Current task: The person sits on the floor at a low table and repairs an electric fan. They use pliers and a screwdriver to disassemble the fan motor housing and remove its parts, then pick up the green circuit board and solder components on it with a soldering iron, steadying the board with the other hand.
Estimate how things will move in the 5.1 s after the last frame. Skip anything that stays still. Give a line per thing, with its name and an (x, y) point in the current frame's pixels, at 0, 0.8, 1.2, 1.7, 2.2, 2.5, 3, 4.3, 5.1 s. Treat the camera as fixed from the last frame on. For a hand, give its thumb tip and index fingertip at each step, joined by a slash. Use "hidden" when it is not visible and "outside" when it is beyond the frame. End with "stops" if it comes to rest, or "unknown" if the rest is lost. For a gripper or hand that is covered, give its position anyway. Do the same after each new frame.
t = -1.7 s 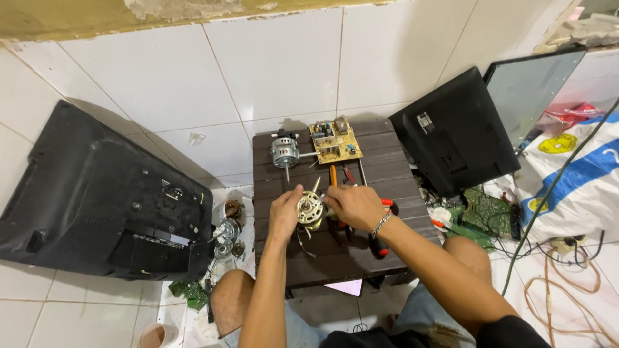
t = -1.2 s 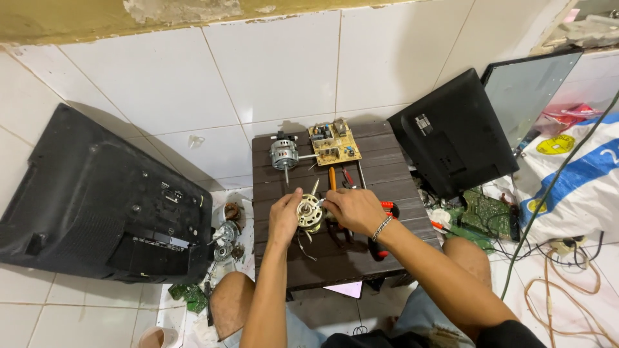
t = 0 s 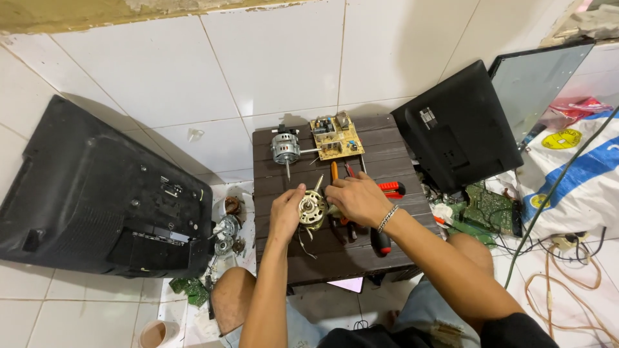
red utility knife: (386, 189) (388, 198) (390, 200) (389, 202) (389, 210) (387, 212) (388, 215) (363, 257) (350, 256)
right hand: (330, 198)/(335, 198) (328, 199)/(334, 200) (329, 198)/(335, 200) (328, 200)/(335, 203) (332, 201)/(337, 203) (330, 204)/(335, 206) (330, 204)/(334, 208) stops

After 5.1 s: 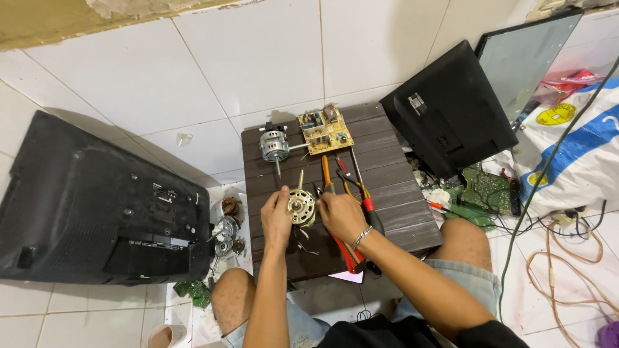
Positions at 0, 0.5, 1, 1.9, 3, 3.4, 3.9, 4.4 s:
brass-colored fan motor: (301, 207) (300, 207) (297, 206) (295, 205) (289, 211) (293, 212) (295, 210) (297, 209)
red utility knife: (346, 251) (347, 253) (344, 252) (351, 255) (368, 223) (374, 211) stops
left hand: (288, 187)/(293, 194) (286, 189)/(292, 195) (282, 188)/(288, 194) (280, 188)/(287, 193) (286, 193)/(284, 195) (300, 195)/(296, 192) stops

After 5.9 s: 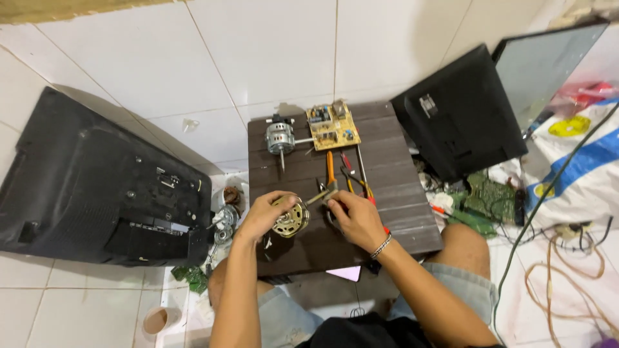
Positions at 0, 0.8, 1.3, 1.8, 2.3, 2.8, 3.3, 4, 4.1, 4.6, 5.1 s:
brass-colored fan motor: (289, 217) (302, 217) (279, 211) (280, 201) (291, 203) stops
red utility knife: (386, 231) (379, 231) (385, 192) (375, 185) stops
long screwdriver with red and black handle: (364, 176) (364, 176) (364, 176) (363, 182) (380, 189) (380, 259) (374, 254) (373, 248) (373, 250) (374, 248) (388, 232)
left hand: (298, 200)/(295, 196) (291, 210)/(290, 196) (276, 193)/(262, 190) (296, 195)/(270, 190) (275, 192)/(269, 186) (282, 191)/(282, 194) (282, 189)/(282, 192) (281, 189)/(281, 193) (281, 189)/(281, 193) stops
right hand: (331, 203)/(332, 206) (316, 212)/(320, 211) (374, 161)/(378, 161) (356, 216)/(367, 202) (417, 237)/(406, 222) (457, 311)/(447, 292) (458, 296)/(448, 280) (452, 280)/(440, 270) (451, 282)/(439, 272) (451, 280)/(438, 270) (479, 240)/(466, 244)

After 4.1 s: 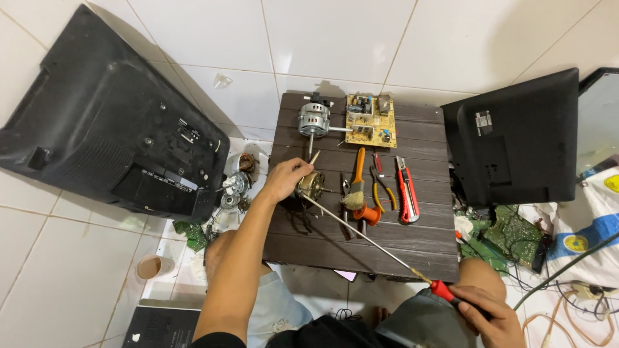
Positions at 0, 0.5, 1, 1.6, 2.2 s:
long screwdriver with red and black handle: (389, 254) (390, 253) (410, 240) (417, 237) (410, 252)
right hand: (462, 309)/(451, 295) (461, 307)/(450, 292) (509, 276)/(491, 276) (504, 283)/(506, 263) (497, 289)/(493, 317)

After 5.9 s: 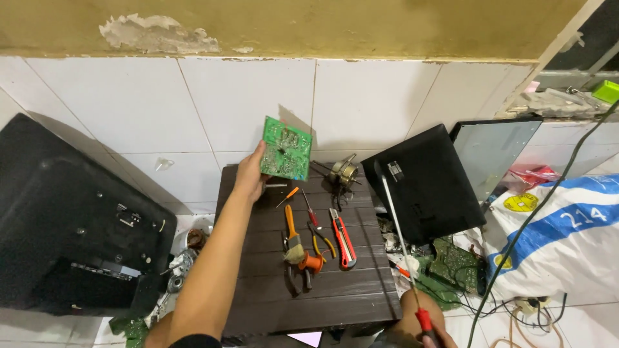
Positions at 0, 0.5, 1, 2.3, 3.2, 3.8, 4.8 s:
green and tan circuit board: (286, 149) (273, 206) (273, 230) (261, 251) (247, 256) (168, 285) (250, 257)
orange and black soldering iron: (404, 274) (404, 274) (404, 274) (404, 274) (404, 274) (404, 274) (428, 269)
left hand: (265, 142)/(269, 148) (221, 209)/(241, 204) (222, 220)/(252, 231) (279, 275)/(277, 270) (252, 280)/(250, 278) (181, 325)/(179, 317) (254, 288)/(256, 277)

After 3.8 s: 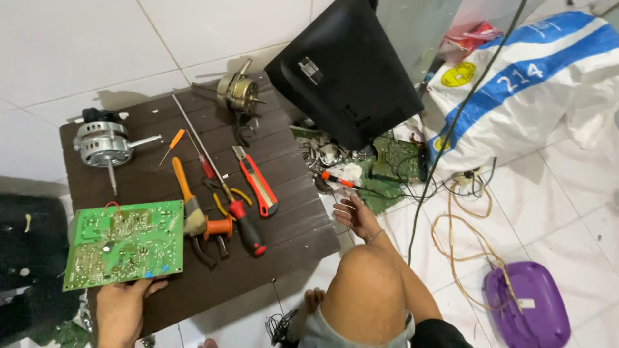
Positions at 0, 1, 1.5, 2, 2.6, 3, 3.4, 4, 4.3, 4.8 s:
green and tan circuit board: (126, 244) (215, 206) (200, 203) (204, 205) stops
orange and black soldering iron: (331, 178) (427, 204) (372, 152) (260, 185) (287, 201) (266, 226) (265, 225) (264, 226) stops
left hand: (149, 281)/(148, 273) (223, 240)/(226, 228) (216, 230)/(216, 225) (218, 234)/(216, 230) (219, 234)/(222, 233) (221, 234)/(222, 231) (221, 235)/(222, 233) (219, 238)/(221, 237) (220, 242)/(221, 241) (219, 241)/(221, 247)
right hand: (354, 196)/(342, 203) (453, 216)/(449, 210) (403, 162)/(391, 148) (257, 214)/(252, 192) (298, 209)/(291, 195) (276, 226)/(267, 217) (275, 225)/(266, 217) (272, 224)/(265, 219) (279, 231)/(270, 224) (279, 227)/(271, 223)

